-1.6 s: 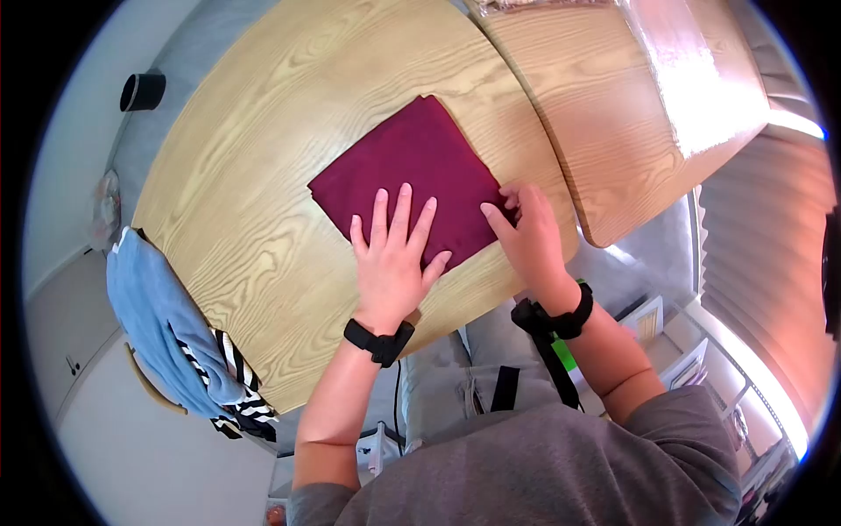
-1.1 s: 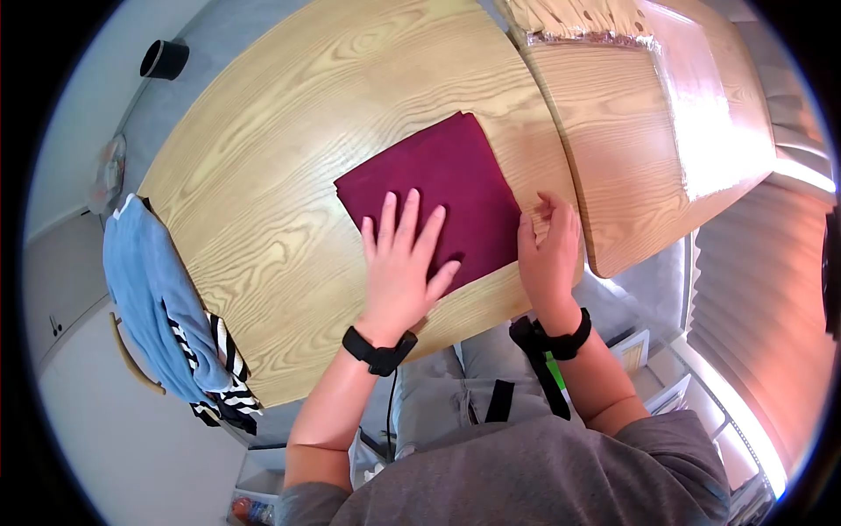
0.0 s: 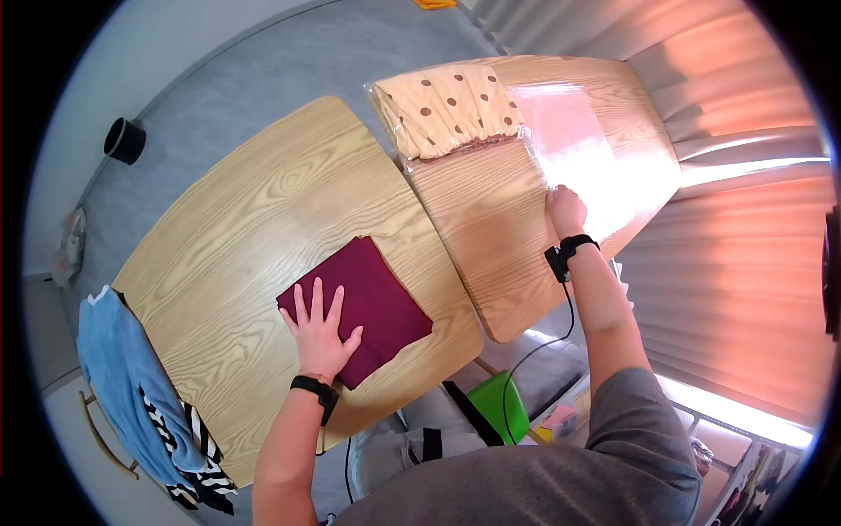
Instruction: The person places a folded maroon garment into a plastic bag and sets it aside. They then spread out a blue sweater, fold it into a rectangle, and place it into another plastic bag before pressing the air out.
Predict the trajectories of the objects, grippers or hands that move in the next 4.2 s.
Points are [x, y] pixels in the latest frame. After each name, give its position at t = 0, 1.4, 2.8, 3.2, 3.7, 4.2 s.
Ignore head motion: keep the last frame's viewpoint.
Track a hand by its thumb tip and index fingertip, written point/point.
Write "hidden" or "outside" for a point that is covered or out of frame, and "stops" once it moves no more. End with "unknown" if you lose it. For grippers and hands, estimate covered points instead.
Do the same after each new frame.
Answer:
folded maroon garment: [357, 308] [357, 308] [370, 316] [469, 276] [432, 316] [361, 394]
clear plastic bag: [572, 158] [288, 323] [230, 333] [239, 327] stops
right hand: [551, 190]/[558, 191] [284, 406]/[283, 397] [393, 307]/[384, 299] [501, 270]/[503, 244] [470, 319]/[461, 289] [379, 402]/[361, 371]

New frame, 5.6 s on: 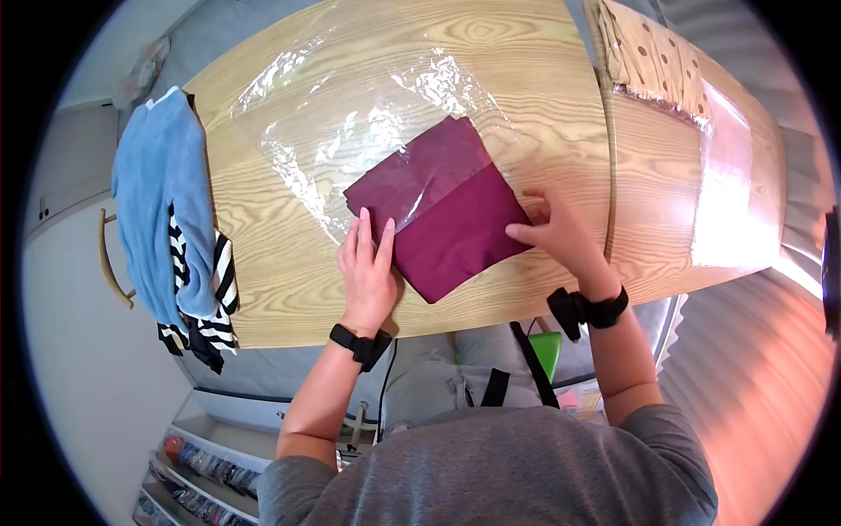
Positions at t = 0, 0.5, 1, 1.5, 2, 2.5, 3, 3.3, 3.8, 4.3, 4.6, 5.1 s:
folded maroon garment: [440, 208] [440, 207] [421, 190] [378, 157] [322, 110] [310, 103] [323, 115] [337, 113] [398, 147] [398, 147] [398, 147] [403, 159]
clear plastic bag: [372, 121] [372, 123] [366, 127] [367, 133] [365, 136] [367, 132] [348, 151] [358, 145] [408, 175] [408, 175] [411, 185] [406, 175]
left hand: [374, 260]/[388, 216] [381, 262]/[386, 217] [472, 292]/[469, 263] [461, 268]/[439, 236] [473, 298]/[450, 263] [470, 304]/[452, 276] [365, 312]/[357, 286] [290, 213]/[294, 217] [323, 253]/[321, 244] [348, 264]/[366, 239] [345, 271]/[356, 247] [327, 237]/[346, 257]
right hand: [508, 221]/[523, 196] [484, 248]/[475, 218] [449, 214]/[435, 201] [412, 174]/[404, 163] [349, 122]/[346, 116] [385, 116]/[400, 90] [509, 179]/[509, 184] [471, 134]/[476, 144] [555, 195]/[552, 182] [532, 206]/[491, 195] [526, 207]/[510, 197] [523, 182]/[522, 186]

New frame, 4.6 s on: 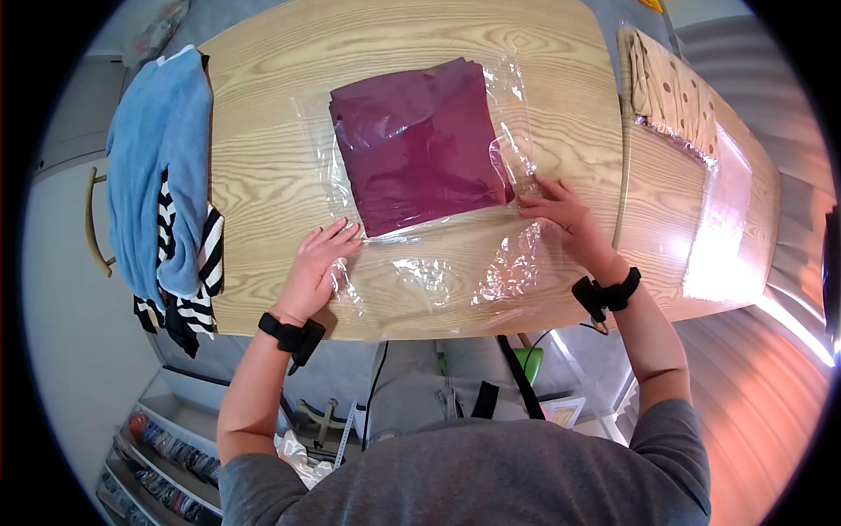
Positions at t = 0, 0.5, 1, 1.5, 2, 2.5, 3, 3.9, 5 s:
folded maroon garment: [419, 147] [421, 157] [425, 164] [417, 165] [416, 160] [416, 160] [416, 160] [416, 160] [422, 153]
clear plastic bag: [427, 184] [423, 173] [428, 165] [423, 165] [425, 159] stops
left hand: [345, 265]/[360, 241] [331, 227]/[348, 250] [331, 207]/[342, 240] [328, 207]/[339, 240] [414, 166]/[411, 119] [418, 166]/[412, 116] [410, 159]/[406, 112] [410, 175]/[406, 122] [357, 234]/[353, 217]
right hand: [540, 222]/[525, 210] [540, 197]/[537, 201] [539, 168]/[539, 207] [422, 165]/[431, 120] [430, 154]/[435, 107] [429, 151]/[432, 106] [425, 171]/[428, 130] [422, 164]/[418, 124] [525, 203]/[516, 183]

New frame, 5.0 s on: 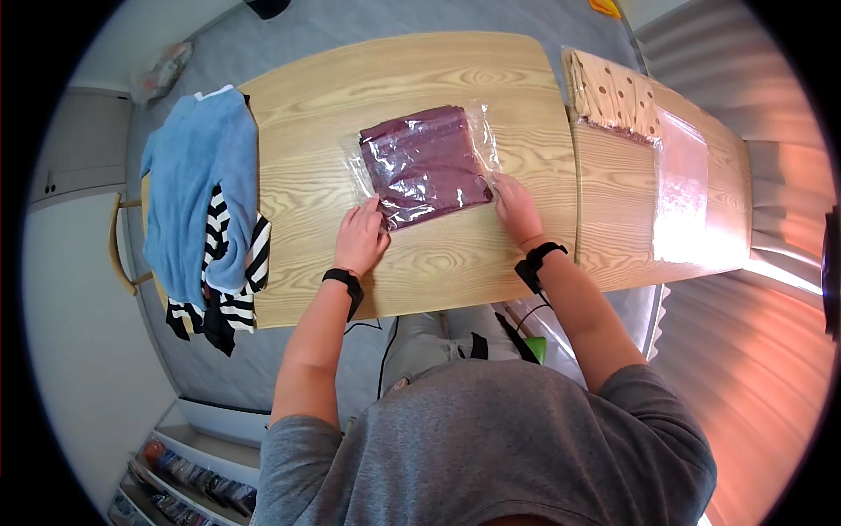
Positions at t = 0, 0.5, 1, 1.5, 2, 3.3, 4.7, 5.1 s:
folded maroon garment: [424, 167] [439, 216] [439, 228] [436, 229] [435, 227] [435, 222] [437, 227] [460, 227]
clear plastic bag: [424, 167] [439, 215] [438, 228] [436, 229] [436, 227] [435, 222] [434, 226] [459, 226]
left hand: [383, 225]/[381, 212] [352, 220]/[351, 227] [344, 176]/[351, 188] [349, 181]/[351, 195] [356, 181]/[358, 196] [431, 217]/[430, 180] [383, 234]/[377, 241] [399, 229]/[398, 238]
right hand: [501, 192]/[492, 178] [528, 201]/[529, 204] [508, 165]/[505, 174] [502, 169]/[501, 177] [507, 166]/[502, 172] [439, 216]/[434, 187] [488, 228]/[488, 229] [524, 217]/[519, 218]

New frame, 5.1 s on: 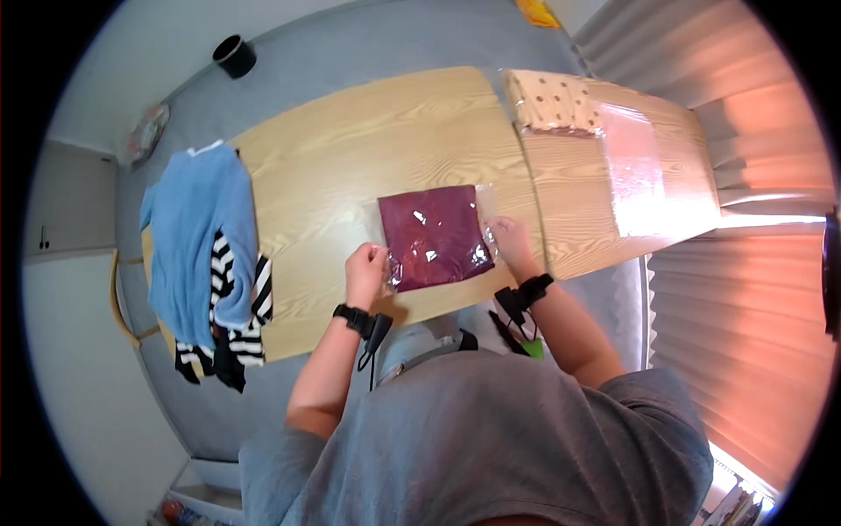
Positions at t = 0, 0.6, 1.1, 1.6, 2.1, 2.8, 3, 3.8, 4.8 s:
folded maroon garment: [435, 237] [574, 118] [566, 97] [560, 105] stops
clear plastic bag: [434, 237] [572, 119] [563, 98] [555, 105] stops
blue fleece sweater: [197, 230] [197, 230] [197, 230] [197, 230] [190, 238] [222, 231] [320, 252] [382, 244] [379, 153]
left hand: [383, 246]/[384, 254] [526, 114]/[524, 118] [516, 99]/[506, 101] [371, 198]/[360, 189] [252, 289]/[227, 287] [418, 176]/[418, 144] [544, 282]/[540, 279] [413, 295]/[384, 278] [246, 171]/[230, 127]
right hand: [488, 220]/[484, 222] [610, 121]/[605, 123] [577, 114]/[582, 96] [571, 149]/[566, 143] [500, 246]/[497, 237] [507, 287]/[510, 253] [518, 296]/[537, 243] [551, 289]/[549, 259] [608, 32]/[593, 21]

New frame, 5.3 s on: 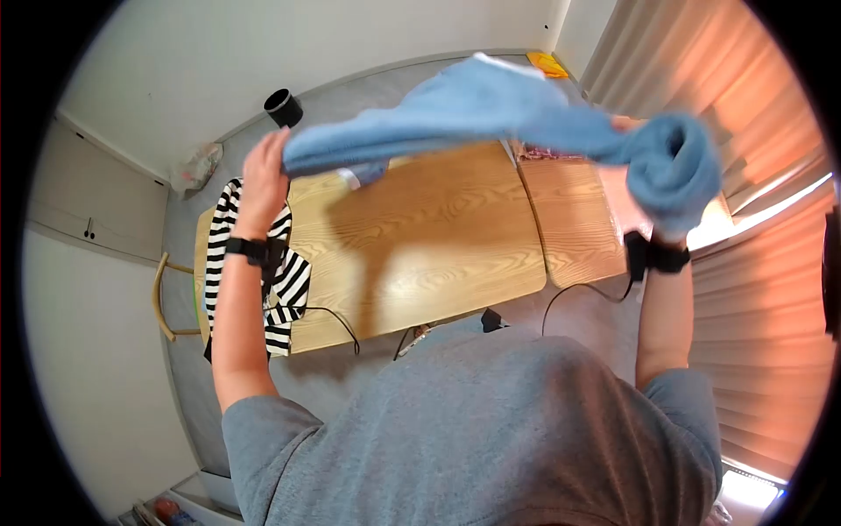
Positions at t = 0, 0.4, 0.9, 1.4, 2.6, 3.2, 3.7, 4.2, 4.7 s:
blue fleece sweater: [460, 112] [427, 236] [419, 246] [416, 245] [418, 225] [414, 239] [424, 234] [422, 224] [398, 223]
left hand: [275, 167]/[287, 131] [350, 294]/[351, 279] [359, 298]/[351, 294] [349, 313]/[337, 307] [356, 294]/[343, 278] [345, 322]/[349, 314] [367, 336]/[365, 318] [353, 325]/[352, 319] [333, 269]/[323, 258]
right hand: [644, 141]/[655, 137] [538, 276]/[533, 262] [554, 262]/[543, 261] [553, 277]/[547, 272] [510, 260]/[516, 266] [526, 257]/[525, 264] [505, 310]/[509, 293] [526, 286]/[522, 288] [495, 209]/[500, 207]

